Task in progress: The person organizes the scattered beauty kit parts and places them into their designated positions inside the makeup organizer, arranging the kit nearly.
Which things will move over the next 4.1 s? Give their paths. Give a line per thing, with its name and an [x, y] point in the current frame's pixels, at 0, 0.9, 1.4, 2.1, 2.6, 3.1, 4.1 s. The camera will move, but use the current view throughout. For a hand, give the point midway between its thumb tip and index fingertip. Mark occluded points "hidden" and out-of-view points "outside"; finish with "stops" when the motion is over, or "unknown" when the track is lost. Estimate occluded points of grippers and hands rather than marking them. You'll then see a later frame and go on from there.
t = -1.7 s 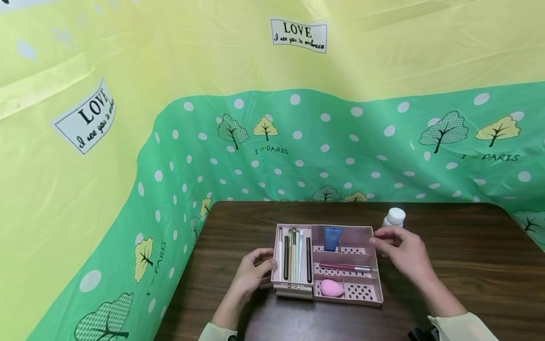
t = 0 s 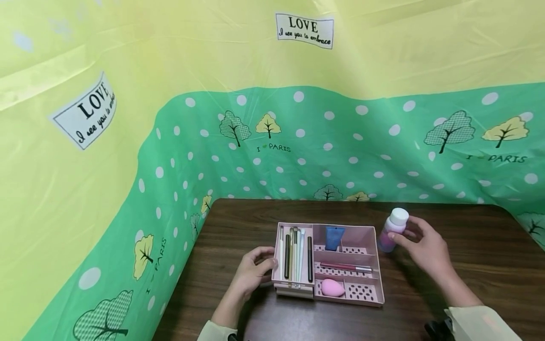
pink bottle with white cap: [393, 230] [394, 229] [393, 221] [386, 214] [374, 216] [364, 226] [356, 238]
right hand: [409, 226] [410, 225] [411, 215] [403, 208] [391, 212] [380, 220] [372, 235]

